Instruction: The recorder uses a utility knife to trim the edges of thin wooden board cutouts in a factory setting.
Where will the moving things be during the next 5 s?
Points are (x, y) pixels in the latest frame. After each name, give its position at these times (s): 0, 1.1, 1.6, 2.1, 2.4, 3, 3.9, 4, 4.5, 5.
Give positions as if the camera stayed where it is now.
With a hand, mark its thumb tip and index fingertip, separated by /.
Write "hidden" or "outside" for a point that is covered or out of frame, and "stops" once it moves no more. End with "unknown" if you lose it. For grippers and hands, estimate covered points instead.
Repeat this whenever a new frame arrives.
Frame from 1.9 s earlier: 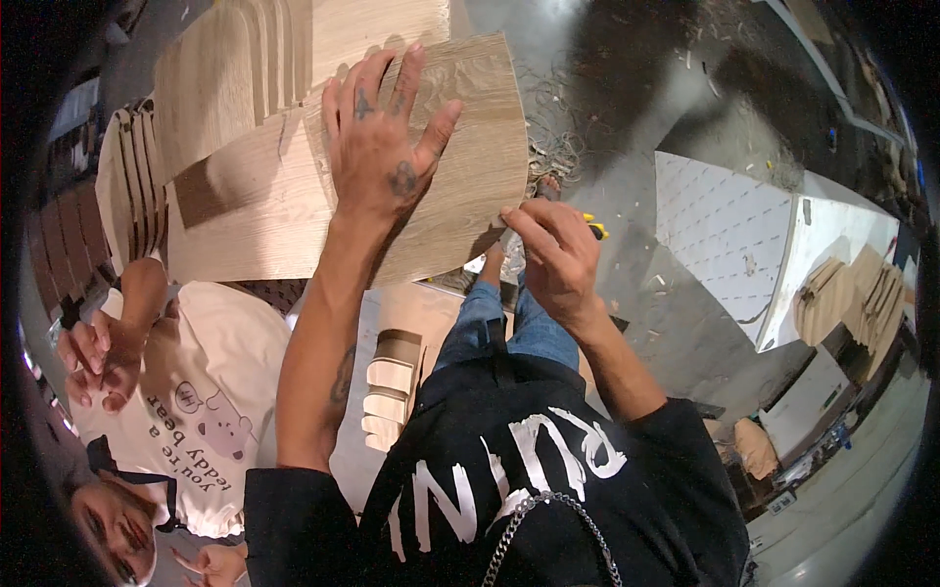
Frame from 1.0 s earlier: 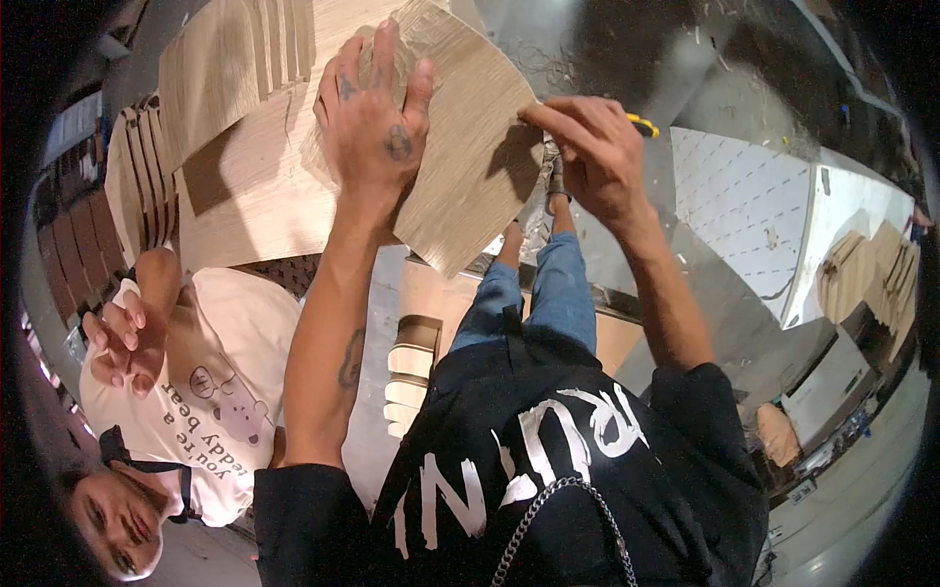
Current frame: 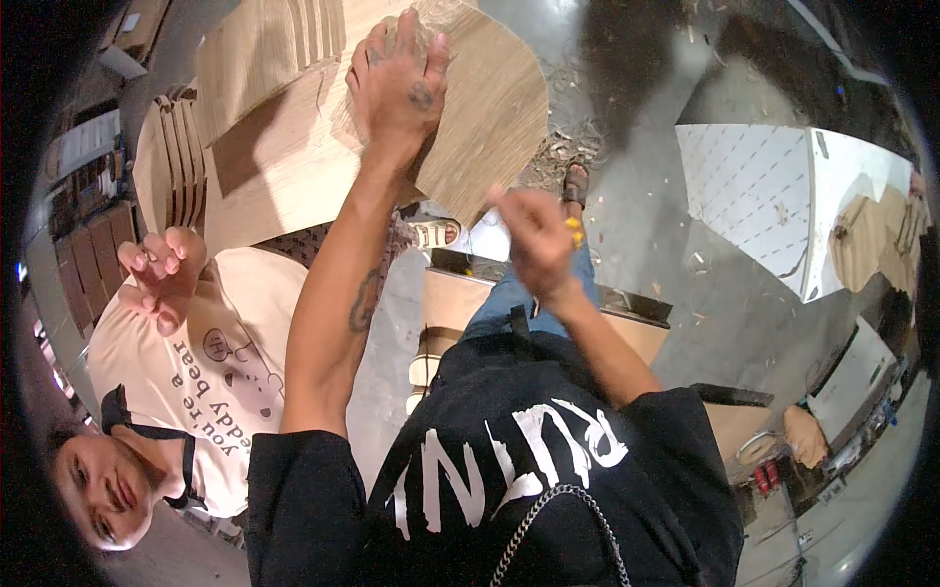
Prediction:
yellow and black utility knife: (574, 232) (557, 145) (689, 105) (488, 37) (345, 1) (439, 30) (472, 149) (461, 110) (583, 82) (538, 193)
rounded wooden board cutout: (458, 106) (442, 125) (508, 135) (350, 93) (228, 60) stops
rounded wooden board cutout: (151, 173) (151, 173) (151, 173) (151, 173) (151, 173) (151, 178) (73, 175) hidden outside (403, 101)
left hand: (435, 44)/(404, 18) (481, 39)/(445, 9) (372, 5)/(409, 8) (207, 165)/(219, 159) (175, 232)/(188, 232) (194, 175)/(165, 181) (62, 217)/(63, 215) (49, 197)/(54, 191) (404, 9)/outside (525, 184)/(507, 124)
right hand: (506, 230)/(487, 200) (524, 149)/(524, 157) (632, 61)/(641, 80) (431, 13)/(423, 19) (272, 10)/(285, 12) (356, 10)/(378, 23) (437, 110)/(443, 122) (410, 62)/(415, 75) outside (533, 88)/(529, 103)

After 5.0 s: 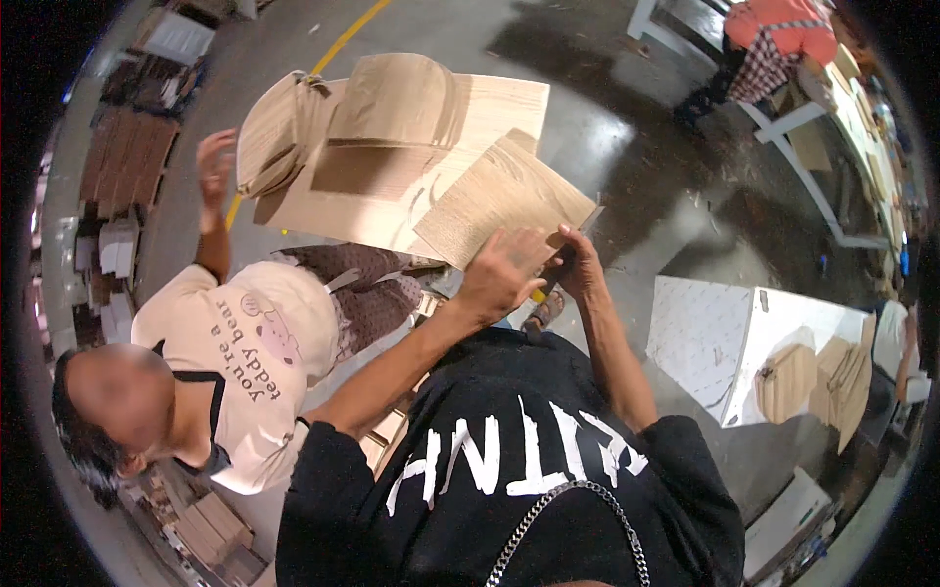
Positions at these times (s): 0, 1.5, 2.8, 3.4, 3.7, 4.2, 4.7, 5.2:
yellow and black utility knife: (540, 291) (607, 210) (597, 217) (601, 231) (592, 238) (637, 247) (549, 262) (606, 283)
rounded wooden board cutout: (504, 208) (498, 190) (494, 189) (512, 188) (516, 203) (527, 205) (491, 215) (508, 246)
left hand: (543, 279)/(548, 245) (528, 195)/(510, 160) (526, 194)/(507, 159) (528, 198)/(510, 164) (516, 201)/(498, 168) (571, 231)/(569, 208) (577, 221)/(565, 212) (593, 208)/(586, 202)
right hand: (564, 226)/(557, 233) (615, 232)/(620, 219) (622, 230)/(624, 223) (620, 250)/(622, 242) (611, 258)/(610, 251) (608, 255)/(614, 253) (517, 261)/(527, 267) (564, 269)/(571, 280)

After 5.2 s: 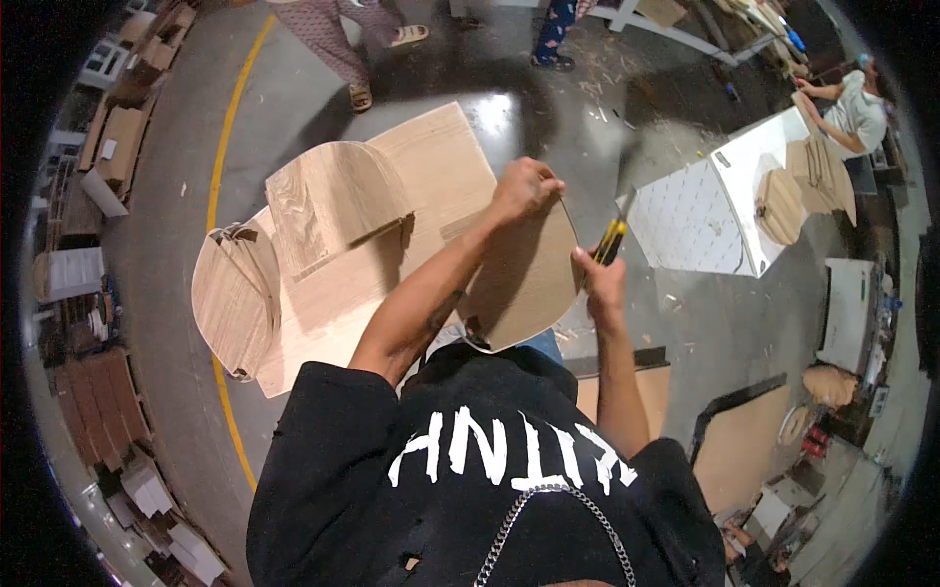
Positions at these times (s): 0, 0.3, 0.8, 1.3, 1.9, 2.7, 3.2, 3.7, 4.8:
yellow and black utility knife: (613, 238) (614, 170) (610, 196) (580, 243) (536, 238) (594, 205) (558, 200) (553, 198) (590, 241)
rounded wooden board cutout: (521, 264) (542, 238) (512, 253) (489, 265) (460, 268) (474, 262) (474, 251) (475, 251) (485, 254)
left hand: (562, 184)/(550, 183) (529, 196)/(518, 189) (503, 328)/(518, 313) (487, 295)/(467, 246) (441, 250)/(401, 240) (476, 218)/(447, 201) (492, 208)/(452, 194) stops
right hand: (572, 250)/(582, 255) (593, 207)/(603, 199) (581, 216)/(589, 216) (544, 266)/(554, 267) (531, 262)/(538, 246) (595, 233)/(589, 210) (590, 201)/(588, 198) (578, 197)/(595, 194) (604, 238)/(597, 227)

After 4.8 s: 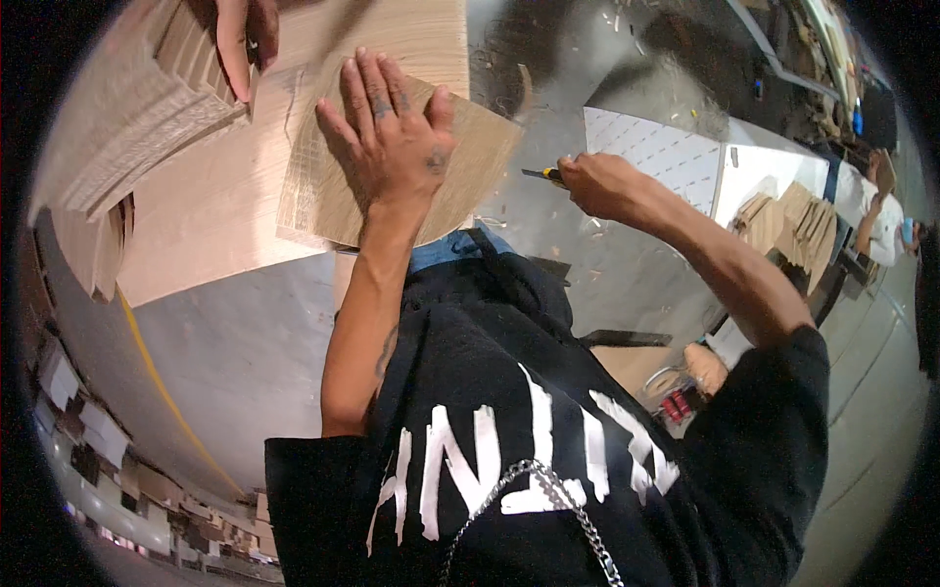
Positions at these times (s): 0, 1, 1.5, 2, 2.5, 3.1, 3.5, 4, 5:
yellow and black utility knife: (551, 175) (534, 138) (646, 238) (534, 213) (538, 160) (498, 284) (466, 301) (453, 282) (454, 270)
rounded wooden board cutout: (401, 158) (386, 141) (459, 209) (448, 119) (435, 95) (438, 110) (431, 109) (430, 118) (434, 146)
left hand: (440, 91)/(385, 59) (368, 102)/(322, 65) (365, 138)/(391, 143) (356, 136)/(369, 124) (400, 122)/(395, 91) (491, 147)/(526, 103) (496, 138)/(533, 102) (475, 187)/(514, 161) (450, 159)/(475, 102)
right hand: (570, 180)/(568, 161) (476, 151)/(488, 146) (607, 215)/(588, 221) (486, 199)/(493, 204) (509, 155)/(510, 151) (486, 285)/(469, 281) (454, 309)/(444, 290) (440, 295)/(439, 274) (439, 295)/(470, 285)

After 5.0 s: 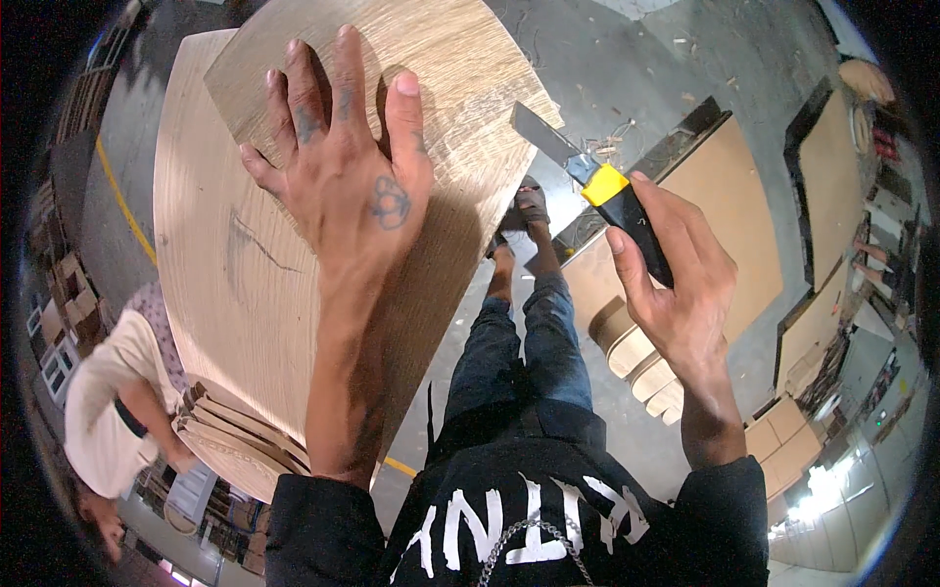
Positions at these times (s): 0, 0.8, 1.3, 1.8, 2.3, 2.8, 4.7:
yellow and black utility knife: (602, 183) (615, 182) (607, 166) (592, 133) (561, 71) (547, 56) (597, 33)
rounded wooden board cutout: (389, 103) (385, 97) (383, 93) (382, 88) stops
right hand: (620, 231)/(638, 181) (632, 225)/(647, 171) (637, 212)/(639, 154) (626, 179)/(624, 119) (595, 116)/(589, 51) (581, 97)/(572, 32) (613, 71)/(595, 55)

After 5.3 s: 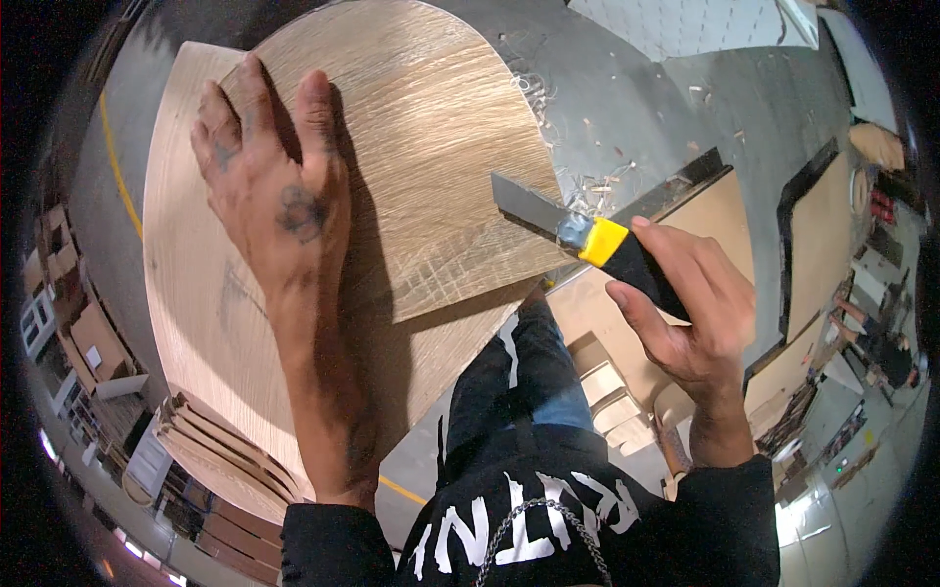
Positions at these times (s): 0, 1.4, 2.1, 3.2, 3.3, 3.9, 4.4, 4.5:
yellow and black utility knife: (601, 242) (593, 194) (586, 166) (593, 179) (593, 176) (590, 162) (589, 130) (587, 123)
left hand: (323, 80)/(252, 59) (323, 89)/(251, 63) (323, 92)/(248, 69) (325, 95)/(251, 67) (321, 96)/(250, 68) (316, 98)/(251, 68) (317, 93)/(247, 76) (317, 93)/(241, 86)
right hand: (616, 287)/(641, 227) (614, 243)/(634, 178) (611, 217)/(627, 147) (614, 227)/(631, 159) (615, 224)/(631, 156) (614, 208)/(629, 139) (614, 177)/(624, 105) (616, 170)/(621, 97)

